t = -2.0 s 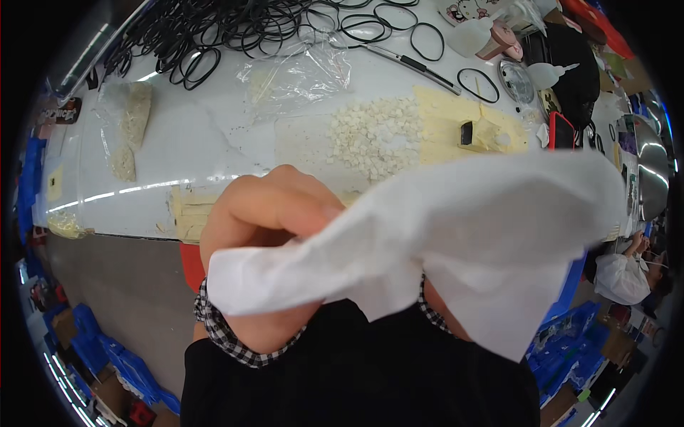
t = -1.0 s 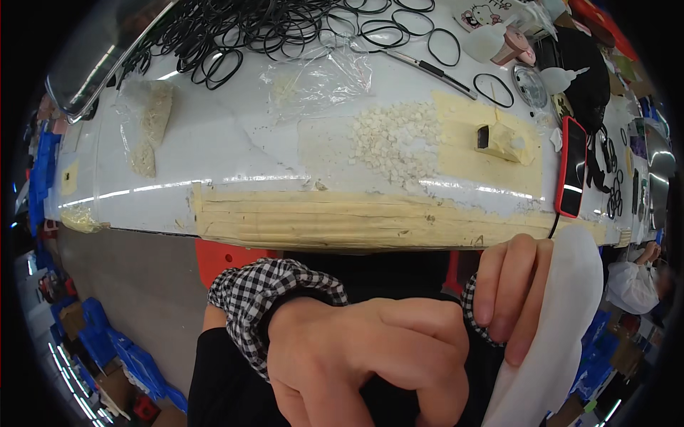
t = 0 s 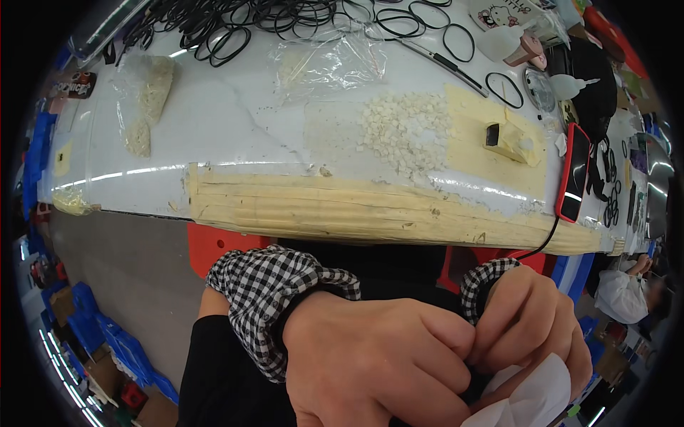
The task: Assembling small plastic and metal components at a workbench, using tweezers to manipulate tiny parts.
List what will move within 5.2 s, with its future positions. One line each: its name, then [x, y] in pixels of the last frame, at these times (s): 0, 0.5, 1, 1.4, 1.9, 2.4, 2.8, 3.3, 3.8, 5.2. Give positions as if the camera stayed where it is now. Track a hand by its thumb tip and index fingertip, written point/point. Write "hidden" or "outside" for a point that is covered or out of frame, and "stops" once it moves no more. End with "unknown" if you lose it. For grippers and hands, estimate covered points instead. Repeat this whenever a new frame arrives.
white paper tissue: [531, 398] [540, 410] [567, 411] [574, 416] [472, 284] [495, 236] [515, 329] [584, 349] [582, 386] [359, 283]
left hand: outside/[384, 416] outside [457, 351]/outside outside [406, 325]/[423, 257] [431, 262]/[467, 271] [322, 402]/[293, 367] [285, 415]/[258, 385] [293, 408]/[274, 365] [358, 294]/[357, 275]
right hand: [530, 378]/[528, 393] [510, 387]/[512, 381] [518, 404]/[551, 401] outside/[542, 418] [495, 331]/[520, 300] [492, 315]/[527, 205] [524, 361]/[514, 301] [556, 390]/[527, 404] [539, 372]/[534, 390] [371, 296]/[347, 277]

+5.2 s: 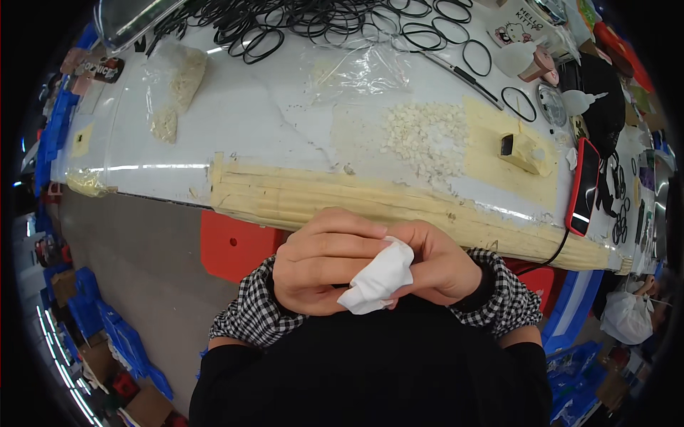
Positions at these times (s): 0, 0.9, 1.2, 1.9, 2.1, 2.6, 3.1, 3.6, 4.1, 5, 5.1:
white paper tissue: [379, 276] [295, 235] hidden hidden hidden hidden hidden hidden hidden hidden hidden
silver craft knife with black grip: [463, 75] [463, 75] [463, 75] [463, 75] [463, 75] [463, 75] [463, 75] [464, 71] [466, 66] [479, 114] [469, 141]
left hand: [376, 289]/[379, 266] [294, 233]/[296, 225] [300, 179]/[298, 168] [304, 137]/[295, 129] [305, 136]/[294, 128] [305, 135]/[292, 122] [346, 213]/[346, 179] [340, 290]/[348, 276] [383, 146]/[383, 136] [414, 97]/[428, 101] [417, 102]/[429, 108]
right hand: [391, 289]/[369, 269] [305, 167]/[310, 161] [312, 164]/[319, 154] [357, 212]/[362, 192] [360, 216]/[365, 195] [338, 215]/[341, 189] [390, 293]/[382, 269] [471, 79]/[470, 70] [475, 87]/[474, 75] [453, 120]/[461, 99] [453, 135]/[452, 104]

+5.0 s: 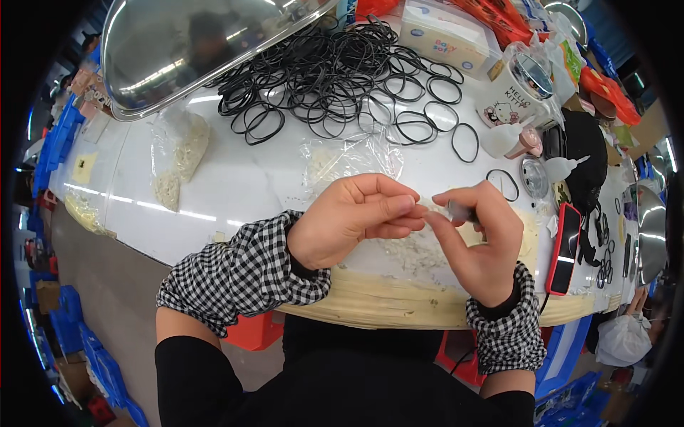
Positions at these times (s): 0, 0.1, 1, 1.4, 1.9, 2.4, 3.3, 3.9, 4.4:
silver craft knife with black grip: [462, 212] [451, 239] [442, 236] [442, 221] [441, 215] [429, 222] [427, 227] [431, 232] [427, 228]
left hand: [403, 199]/[415, 200] [405, 205]/[416, 207] [402, 202]/[411, 208] [402, 200]/[415, 209] [400, 194]/[407, 206] [401, 205]/[408, 211] [400, 210]/[409, 212] [405, 197]/[404, 211] [374, 164]/[388, 166]
right hand: [437, 220]/[445, 202] [436, 233]/[437, 209] [423, 227]/[428, 210] [414, 225]/[426, 212] [427, 218]/[426, 218] [397, 230]/[426, 230] [398, 234]/[419, 231] [403, 240]/[428, 239] [415, 233]/[422, 225]

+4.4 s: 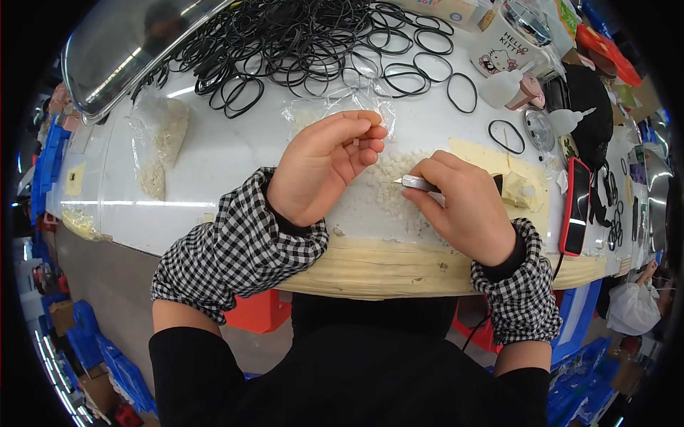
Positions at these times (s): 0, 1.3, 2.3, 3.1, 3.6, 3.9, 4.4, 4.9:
silver craft knife with black grip: [427, 186] [463, 167] [463, 169] [443, 164] [432, 171] [432, 172] [430, 177] [432, 180]
left hand: [361, 119]/[377, 120] [394, 147]/[405, 162] [397, 158]/[403, 160] [396, 145]/[408, 160] [395, 153]/[408, 164] [396, 155]/[408, 165] [397, 160]/[409, 169] [399, 159]/[409, 172]
right hand: [415, 192]/[422, 183] [420, 170]/[423, 159] [421, 176]/[424, 164] [404, 180]/[435, 176] [400, 180]/[432, 186] [400, 180]/[430, 189] [401, 182]/[422, 193] [402, 184]/[421, 197]

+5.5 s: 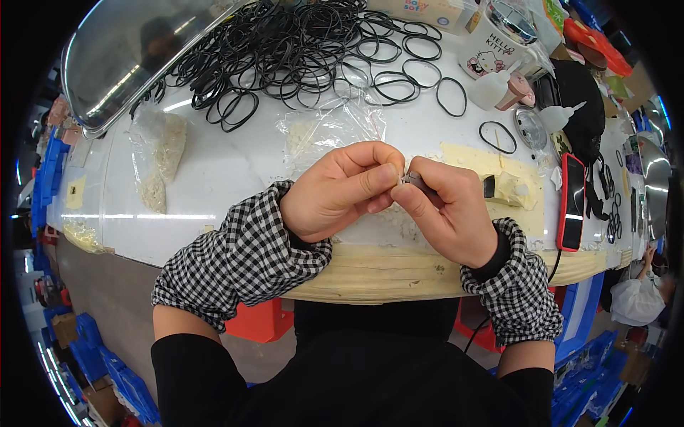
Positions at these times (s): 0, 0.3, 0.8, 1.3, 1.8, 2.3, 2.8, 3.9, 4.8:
silver craft knife with black grip: [423, 185] [423, 187] [423, 185] [439, 165] [453, 167] [458, 174] [453, 168] [446, 165] [434, 161]
right hand: [393, 193]/[417, 198] [393, 194]/[419, 204] [403, 190]/[415, 184] [410, 170]/[416, 164] [415, 165]/[416, 160] [411, 170]/[409, 154] [417, 166]/[417, 155] [413, 166]/[416, 163] [398, 181]/[424, 173]

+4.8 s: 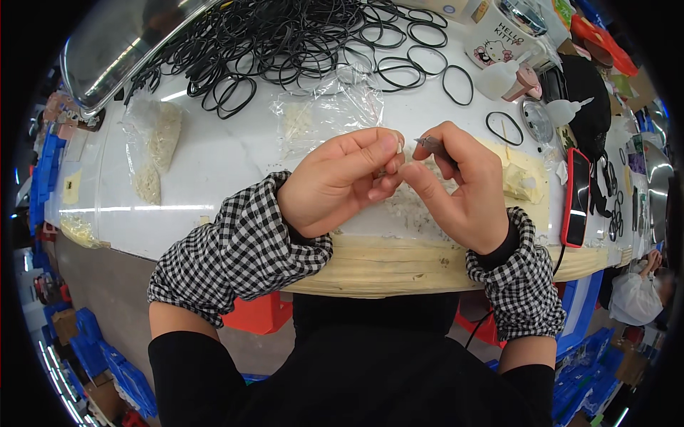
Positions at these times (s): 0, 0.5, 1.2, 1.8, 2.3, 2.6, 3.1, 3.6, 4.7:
silver craft knife with black grip: [439, 149] [425, 158] [423, 163] [423, 164] [421, 167] [423, 164] [426, 168] [408, 176] [452, 158]
tiny white plastic part: [400, 146] [403, 156] [402, 158] [404, 160] [403, 161] [404, 162] [386, 137] hidden hidden
left hand: [387, 136]/[398, 160] [389, 143]/[408, 157] [390, 143]/[405, 166] [388, 144]/[405, 166] [389, 146]/[408, 165] [390, 147]/[412, 159] [374, 126]/[394, 141] [348, 109]/[358, 106] [385, 136]/[404, 147]
right hand: [401, 170]/[429, 162] [396, 168]/[428, 172] [396, 172]/[426, 179] [395, 175]/[423, 180] [394, 177]/[422, 182] [394, 175]/[423, 180] [400, 175]/[426, 182] [398, 182]/[400, 173] [408, 152]/[409, 139]

